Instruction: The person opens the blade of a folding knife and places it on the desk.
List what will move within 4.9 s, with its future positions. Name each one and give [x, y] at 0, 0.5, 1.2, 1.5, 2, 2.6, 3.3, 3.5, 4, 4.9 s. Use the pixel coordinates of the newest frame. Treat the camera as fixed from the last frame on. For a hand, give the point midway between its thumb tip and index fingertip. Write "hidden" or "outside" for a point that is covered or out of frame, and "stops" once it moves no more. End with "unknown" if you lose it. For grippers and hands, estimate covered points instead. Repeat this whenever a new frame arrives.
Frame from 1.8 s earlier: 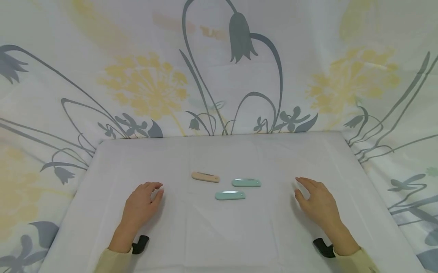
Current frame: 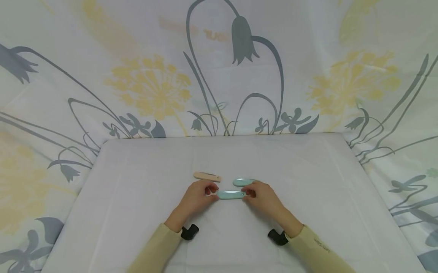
right hand: [244, 195] [244, 196] [243, 197] [244, 195] [243, 195] [232, 191] [230, 190] [230, 190] [232, 187] [232, 180]

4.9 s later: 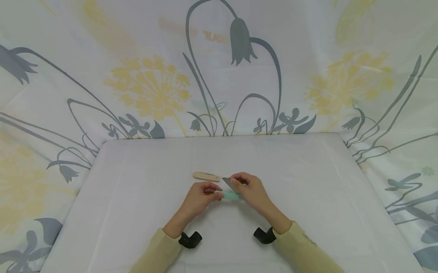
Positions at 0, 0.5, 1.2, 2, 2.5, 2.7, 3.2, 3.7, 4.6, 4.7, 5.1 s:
mint green folding knife: [231, 196] [231, 199] [231, 198] [228, 194] [228, 190] [227, 188] [227, 184] [226, 185] [225, 195] [225, 197] [225, 199]
left hand: [225, 192] [223, 195] [222, 193] [216, 189] [215, 187] [214, 186] [215, 183] [213, 186] [210, 195] [210, 196] [211, 198]
right hand: [231, 180] [227, 183] [234, 177] [249, 176] [252, 177] [253, 176] [256, 176] [255, 179] [252, 194] [252, 195] [253, 197]

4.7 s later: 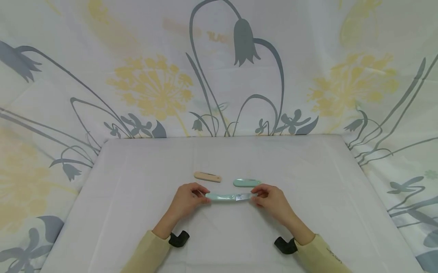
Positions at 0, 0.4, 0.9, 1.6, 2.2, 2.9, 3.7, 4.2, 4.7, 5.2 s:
mint green folding knife: [247, 183] [247, 183] [247, 183] [247, 183] [247, 183] [246, 182] [246, 183] [245, 182] [239, 185] [236, 189]
left hand: [211, 196] [212, 198] [214, 200] [213, 199] [217, 186] [237, 179] [238, 181] [236, 179] [232, 182] [229, 187]
right hand: [253, 196] [254, 198] [255, 201] [255, 199] [261, 186] [262, 180] [261, 184] [260, 183] [254, 186] [251, 190]

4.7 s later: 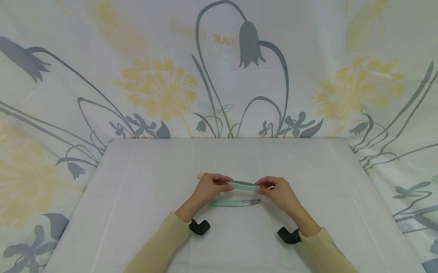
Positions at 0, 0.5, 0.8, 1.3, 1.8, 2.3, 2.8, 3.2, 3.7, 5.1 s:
mint green folding knife: [244, 187] [241, 190] [239, 191] [236, 194] [236, 195] [236, 195] [238, 196] stops
left hand: [235, 184] [232, 189] [231, 190] [232, 192] [232, 193] [232, 194] [233, 195] [234, 194] [233, 194] [227, 191]
right hand: [258, 188] [254, 191] [251, 190] [238, 188] [236, 191] [238, 188] [241, 185] [239, 184] [235, 185] [256, 177]

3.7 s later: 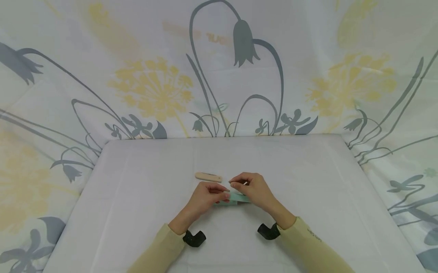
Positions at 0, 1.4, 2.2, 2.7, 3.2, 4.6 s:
mint green folding knife: [237, 197] [237, 196] [237, 191] [238, 188] [233, 186] [228, 194]
left hand: [231, 193] [224, 189] [223, 190] [224, 192] [218, 186] [212, 191]
right hand: [232, 183] [254, 175] [263, 174] [265, 174] [261, 182] [255, 192]

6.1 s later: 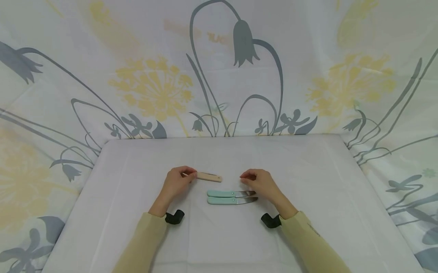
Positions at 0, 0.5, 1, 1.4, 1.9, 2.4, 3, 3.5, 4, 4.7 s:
peach folding knife: [208, 177] [208, 177] [209, 177] [208, 177] [208, 178] [209, 177] [216, 176] [223, 180] [226, 187] [226, 190]
left hand: [199, 173] [198, 172] [200, 174] [200, 175] [200, 176] [201, 175] [207, 175] [215, 180] [224, 187] [227, 190]
right hand: [243, 179] [228, 175] [222, 178] [221, 179] [222, 178] [223, 175] [229, 174] [236, 178] [235, 182] [230, 188]

